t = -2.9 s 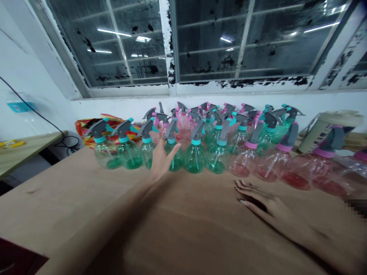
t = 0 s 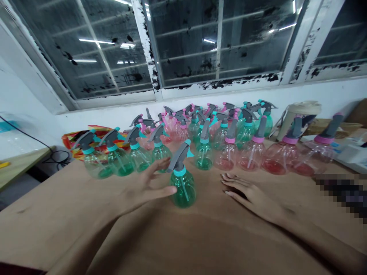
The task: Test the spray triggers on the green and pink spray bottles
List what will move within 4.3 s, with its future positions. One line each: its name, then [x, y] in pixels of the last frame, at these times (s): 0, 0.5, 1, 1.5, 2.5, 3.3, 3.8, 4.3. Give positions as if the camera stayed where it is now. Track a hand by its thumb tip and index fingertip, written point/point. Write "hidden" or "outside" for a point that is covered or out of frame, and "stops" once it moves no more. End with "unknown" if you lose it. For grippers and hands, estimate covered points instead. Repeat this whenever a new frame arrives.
green spray bottle with grey trigger head: [182, 181] [183, 186] [185, 191] [185, 187] [185, 187] [187, 186] [185, 185] [187, 183]
right hand: [228, 195]/[220, 182] [228, 194]/[220, 182] [227, 202]/[221, 181] [227, 209]/[220, 182] unknown

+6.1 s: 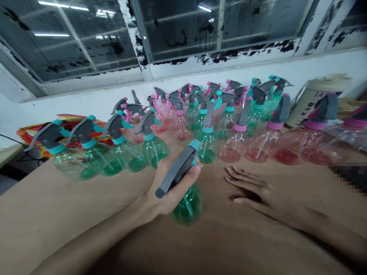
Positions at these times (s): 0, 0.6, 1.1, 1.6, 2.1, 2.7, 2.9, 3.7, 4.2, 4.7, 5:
green spray bottle with grey trigger head: [185, 192] [187, 193] [184, 194] [180, 191] [182, 149] [181, 142] stops
green spray bottle with grey trigger head: [207, 139] [207, 139] [207, 139] [207, 139] [207, 139] [207, 139] [207, 139] [209, 136] [210, 172] [208, 198] [209, 199]
left hand: [198, 166]/[198, 171] [202, 173]/[196, 170] [192, 179]/[186, 168] [183, 186]/[177, 174] [185, 145]/[182, 144] [183, 137]/[181, 133] [183, 155]/[176, 136] [221, 137]/[216, 125] [220, 184]/[221, 160] [192, 260]/[198, 210] [210, 222]/[184, 144]

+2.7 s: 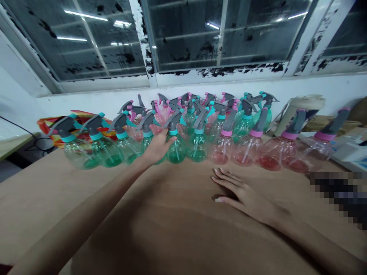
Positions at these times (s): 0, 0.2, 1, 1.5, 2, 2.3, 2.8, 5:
green spray bottle with grey trigger head: [198, 141] [198, 141] [200, 139] [194, 167] [189, 188] [189, 187] [190, 186] [191, 182]
left hand: [177, 138]/[176, 134] [174, 152]/[170, 136] [209, 140]/[206, 130] [200, 176]/[204, 158] [168, 230]/[179, 194] [186, 203]/[174, 141] [200, 170]/[206, 163] [199, 168]/[202, 162]

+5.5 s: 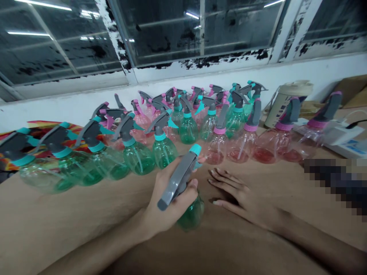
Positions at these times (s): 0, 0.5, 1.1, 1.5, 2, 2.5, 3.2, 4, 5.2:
green spray bottle with grey trigger head: [187, 200] [186, 200] [188, 198] [187, 199] [188, 196] [188, 201] [189, 204] [189, 158] [189, 142]

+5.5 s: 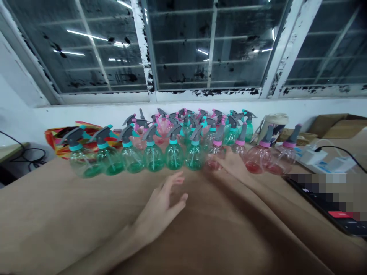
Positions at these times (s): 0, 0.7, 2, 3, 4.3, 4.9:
pink spray bottle with grey trigger head: [216, 152] [189, 199] [184, 176] stops
left hand: [185, 196]/[185, 175] [204, 197]/[199, 168] [196, 168]/[200, 156] [191, 167]/[195, 161] [190, 169]/[190, 166] [190, 167]/[191, 164]
right hand: [212, 154]/[222, 149] [179, 218]/[196, 195] [219, 187]/[214, 174] stops

